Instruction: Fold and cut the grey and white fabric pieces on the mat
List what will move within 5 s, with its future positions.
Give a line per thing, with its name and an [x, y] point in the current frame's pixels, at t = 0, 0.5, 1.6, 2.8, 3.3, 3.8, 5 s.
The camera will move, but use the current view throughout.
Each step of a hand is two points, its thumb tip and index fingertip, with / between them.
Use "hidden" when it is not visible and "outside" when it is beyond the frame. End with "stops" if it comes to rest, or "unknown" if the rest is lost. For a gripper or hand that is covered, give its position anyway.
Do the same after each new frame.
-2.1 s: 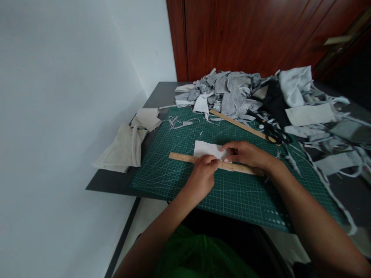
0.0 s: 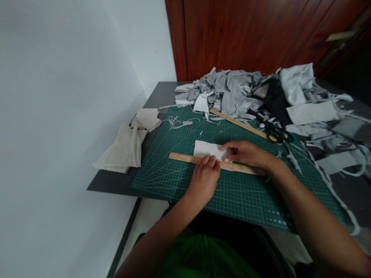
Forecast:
pink tailor's chalk: hidden hidden hidden [230, 145] [234, 143] [227, 156] [233, 170]
left hand: [213, 170]/[221, 165] [214, 169]/[220, 164] [213, 169]/[221, 165] [222, 170]/[222, 167] [207, 165]/[219, 170] [212, 167]/[217, 171] [212, 173]/[218, 169]
right hand: [224, 159]/[219, 152] [224, 159]/[220, 152] [224, 162]/[219, 151] [234, 156]/[226, 145] [230, 147]/[230, 143] [228, 156]/[225, 156] [241, 175]/[230, 172]

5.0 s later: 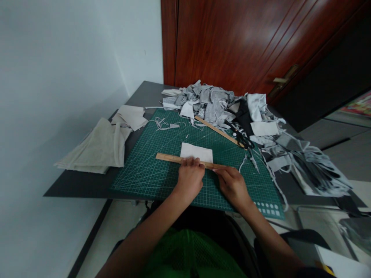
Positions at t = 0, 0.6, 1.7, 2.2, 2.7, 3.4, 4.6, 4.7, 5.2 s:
pink tailor's chalk: [214, 170] [213, 170] hidden hidden hidden hidden [218, 163] [224, 151] [213, 136]
left hand: [197, 173]/[202, 169] [196, 173]/[202, 169] [196, 174]/[202, 168] [197, 172]/[201, 167] [198, 172]/[201, 167] [198, 171]/[201, 168] [210, 175]/[202, 167] [209, 174]/[202, 167] [204, 172]/[201, 167]
right hand: [220, 174]/[211, 172] [219, 174]/[211, 172] [216, 171]/[211, 172] [216, 171]/[209, 171] [218, 171]/[211, 172] [219, 172]/[210, 172] [220, 162]/[219, 164] [223, 152]/[223, 154] [212, 136]/[213, 138]

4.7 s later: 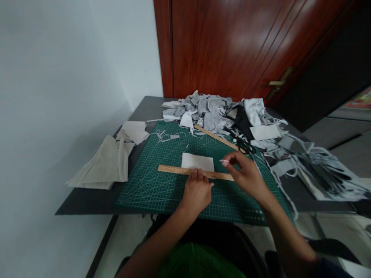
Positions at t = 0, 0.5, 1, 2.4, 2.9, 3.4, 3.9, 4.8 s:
wooden ruler: [220, 139] [220, 139] [220, 139] [211, 132] [197, 162] stops
pink tailor's chalk: [224, 161] [213, 145] [220, 141] hidden hidden hidden hidden hidden
left hand: [212, 183]/[204, 176] [207, 182]/[203, 176] [212, 188]/[203, 174] [210, 185]/[205, 176] [214, 188]/[205, 177] [217, 192]/[206, 177] [222, 197]/[206, 176] [221, 197]/[204, 173]
right hand: [222, 161]/[223, 163] [212, 145]/[213, 147] [217, 139]/[220, 141] [227, 141]/[227, 144] [207, 161]/[207, 163] [208, 160]/[205, 162] [205, 165]/[204, 161] [205, 166]/[206, 162]

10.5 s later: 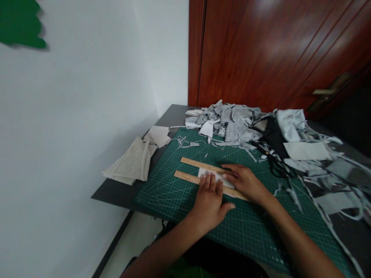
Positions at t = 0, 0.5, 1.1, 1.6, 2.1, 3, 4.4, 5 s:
left hand: [236, 206]/[222, 181] [220, 190]/[219, 178] [216, 188]/[224, 172] [218, 186]/[218, 175] [218, 185]/[223, 173] stops
right hand: [224, 175]/[219, 169] [221, 186]/[217, 179] [222, 186]/[214, 177] [225, 182]/[219, 172] [240, 161]/[239, 158] [240, 183]/[235, 184] [241, 186]/[236, 188] [238, 185]/[235, 189]

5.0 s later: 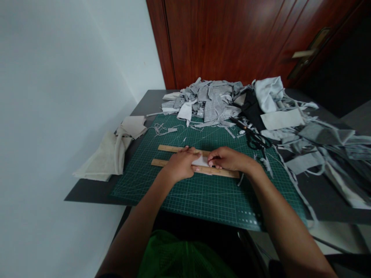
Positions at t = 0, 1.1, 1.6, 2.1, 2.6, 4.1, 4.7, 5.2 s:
pink tailor's chalk: [209, 162] [210, 162] [214, 145] [218, 141] [216, 144] [218, 142] stops
right hand: [213, 164]/[211, 169] [211, 163]/[210, 167] [213, 145]/[212, 150] [216, 139]/[217, 145] [215, 143]/[217, 149] [217, 142]/[219, 148] stops

